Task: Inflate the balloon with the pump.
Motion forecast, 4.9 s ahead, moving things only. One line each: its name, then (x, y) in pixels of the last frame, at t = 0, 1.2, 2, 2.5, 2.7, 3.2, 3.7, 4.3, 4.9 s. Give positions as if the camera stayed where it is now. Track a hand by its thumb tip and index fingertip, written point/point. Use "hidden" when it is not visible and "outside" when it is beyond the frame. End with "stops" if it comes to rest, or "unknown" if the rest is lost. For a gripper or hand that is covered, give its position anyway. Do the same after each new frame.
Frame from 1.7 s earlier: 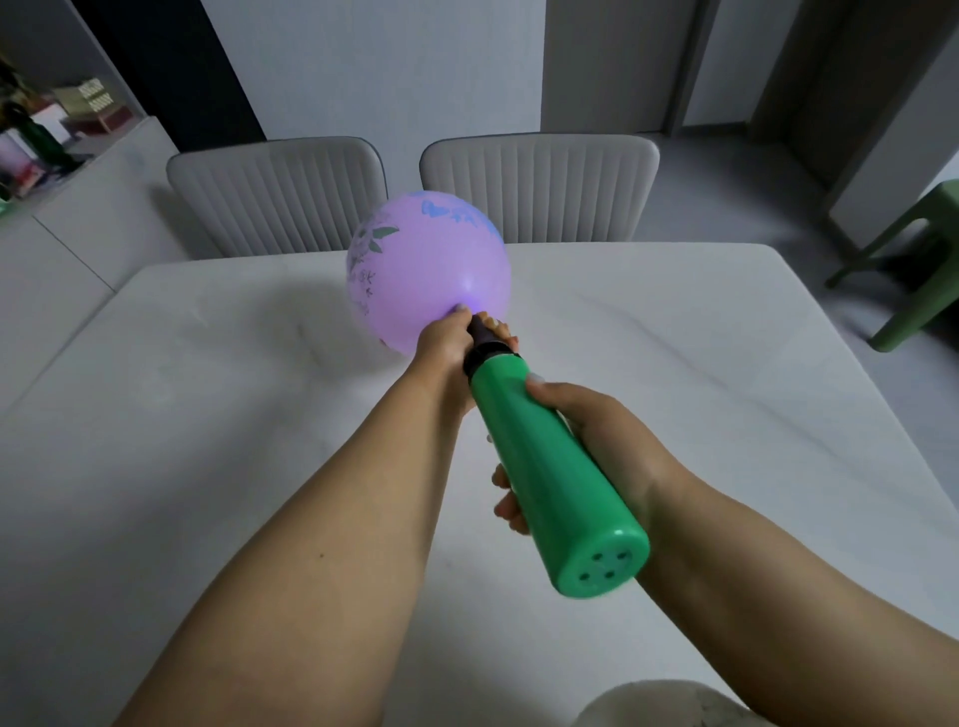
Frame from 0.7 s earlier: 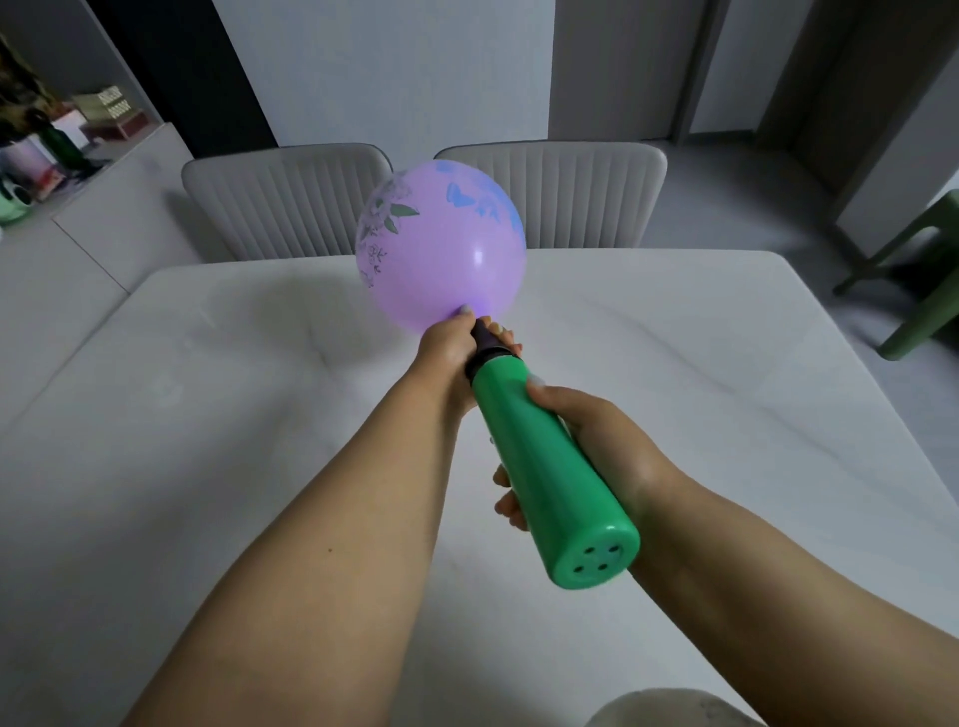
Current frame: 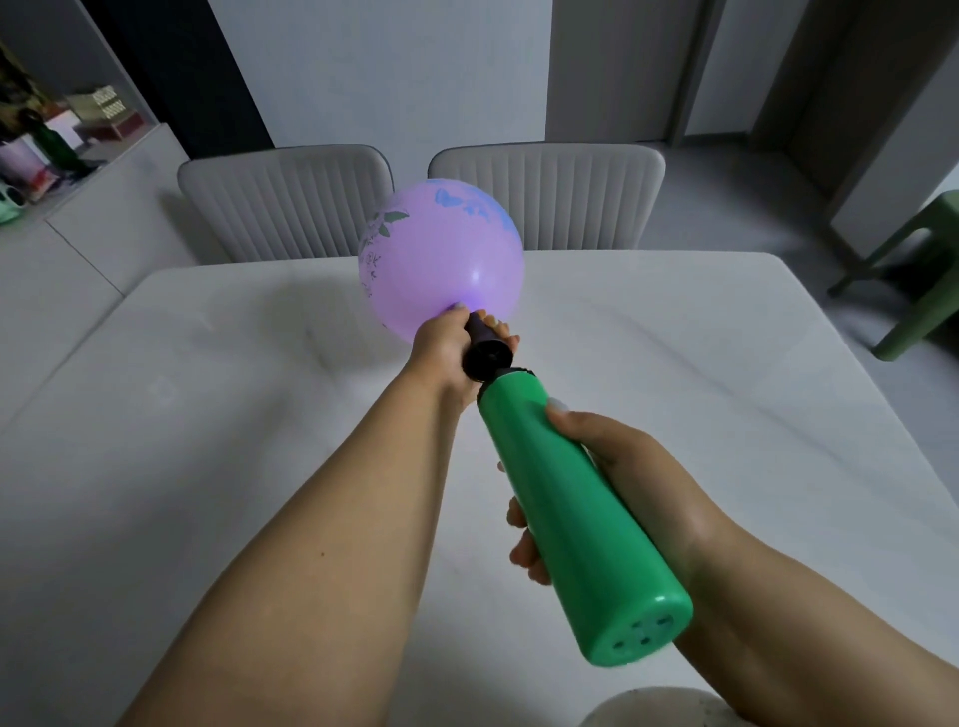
purple floral balloon: (441, 261) (406, 245) (413, 278) (428, 277) (422, 235) (414, 236) (412, 230) (409, 259) (431, 288)
green hand pump: (571, 502) (540, 455) (553, 451) (546, 454) (555, 509) (557, 515) (575, 507) (573, 457) (564, 474)
left hand: (466, 311)/(483, 319) (463, 306)/(478, 311) (476, 313)/(489, 319) (478, 315)/(491, 320) (452, 310)/(463, 316) (447, 311)/(460, 315) (449, 302)/(463, 305) (469, 297)/(484, 303) (482, 326)/(497, 334)
right hand: (530, 420)/(495, 483) (513, 382)/(482, 442) (520, 377)/(489, 434) (513, 382)/(484, 438) (519, 425)/(482, 490) (518, 423)/(481, 492) (530, 413)/(489, 484) (529, 371)/(494, 433) (526, 397)/(495, 450)

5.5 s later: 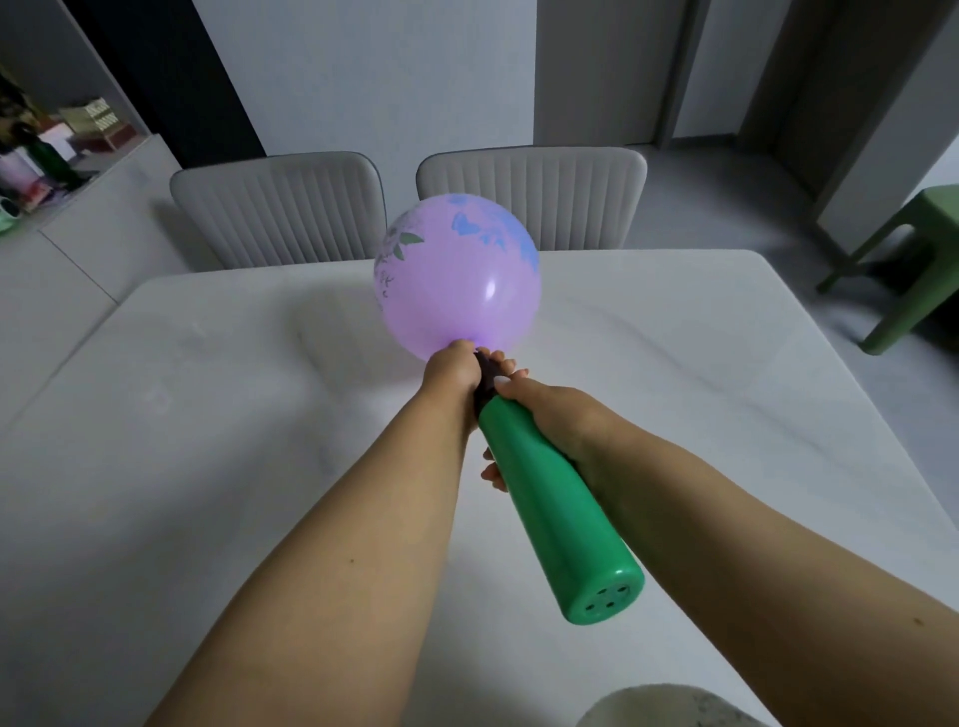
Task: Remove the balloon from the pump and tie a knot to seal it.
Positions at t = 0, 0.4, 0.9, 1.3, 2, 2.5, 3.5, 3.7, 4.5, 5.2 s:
purple floral balloon: (457, 277) (416, 267) (512, 296) (564, 293) (541, 451) (519, 480) (416, 445) (403, 347) (539, 421) (543, 444)
green hand pump: (551, 498) (636, 497) (659, 513) (711, 493) stops
left hand: (473, 350)/(487, 355) (461, 345)/(475, 333) (509, 355)/(515, 370) (502, 360)/(515, 380) (471, 286)/(454, 322) (531, 311)/(506, 295) (462, 292)/(449, 325) (440, 229)/(431, 242) (489, 258)/(498, 263) (514, 287)/(518, 290)
right hand: (493, 383)/(489, 427) (599, 413)/(625, 435) (617, 448)/(663, 433) (511, 386)/(494, 303) (477, 327)/(489, 319) (485, 305)/(499, 334) (581, 206)/(580, 229) (583, 220)/(579, 243) (520, 280)/(514, 276) (516, 274)/(512, 280)

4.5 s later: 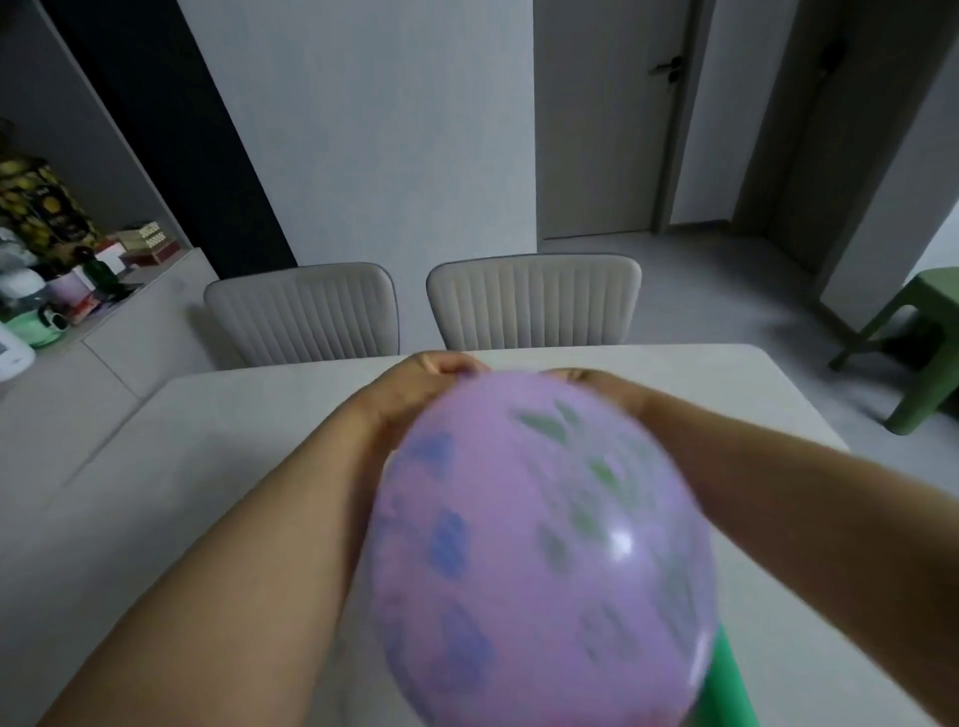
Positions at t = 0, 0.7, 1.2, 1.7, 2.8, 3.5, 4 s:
purple floral balloon: (542, 555) (548, 579) (547, 546) (571, 531) (562, 500) (558, 531) (562, 489)
left hand: (490, 387)/(497, 398) (515, 412)/(519, 415) (490, 420)/(502, 428) (502, 418)/(517, 417) (525, 422)/(534, 431) (530, 410)/(530, 422) (520, 415)/(519, 422)
right hand: (521, 402)/(515, 400) (516, 401)/(513, 405) (509, 444)/(492, 436) (516, 433)/(518, 442) (533, 422)/(536, 430) (538, 416)/(541, 421) (543, 434)/(534, 421)

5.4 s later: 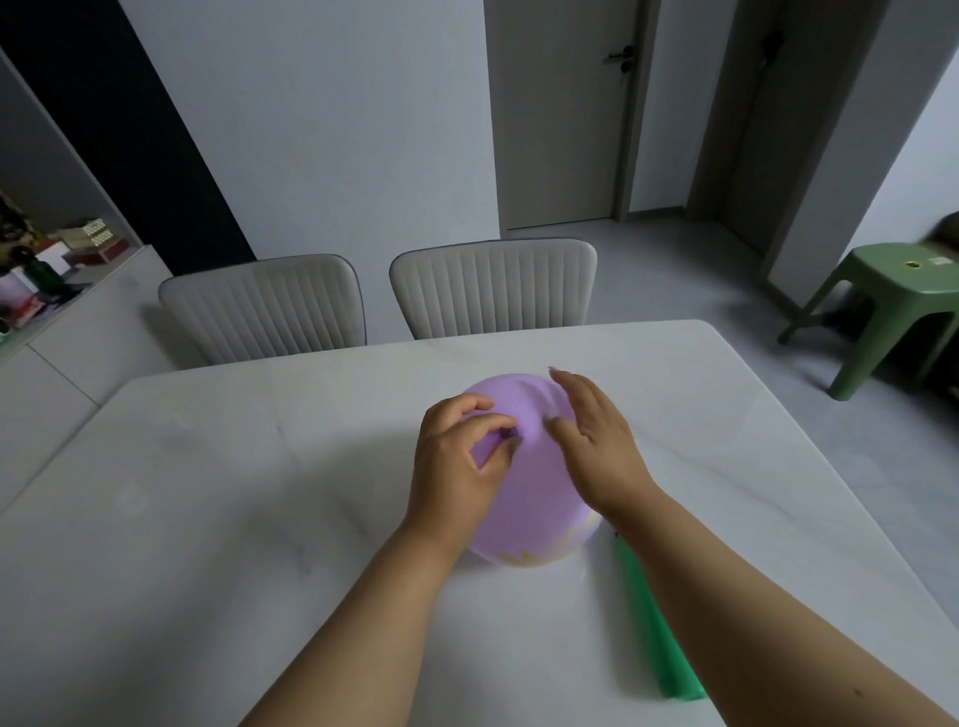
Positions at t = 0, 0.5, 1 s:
purple floral balloon: (521, 469) (510, 484) (511, 500)
left hand: (510, 439)/(512, 422) (431, 417)/(426, 421) (449, 438)/(428, 439)
right hand: (551, 418)/(549, 372) (581, 397)/(579, 386) (564, 423)/(559, 443)

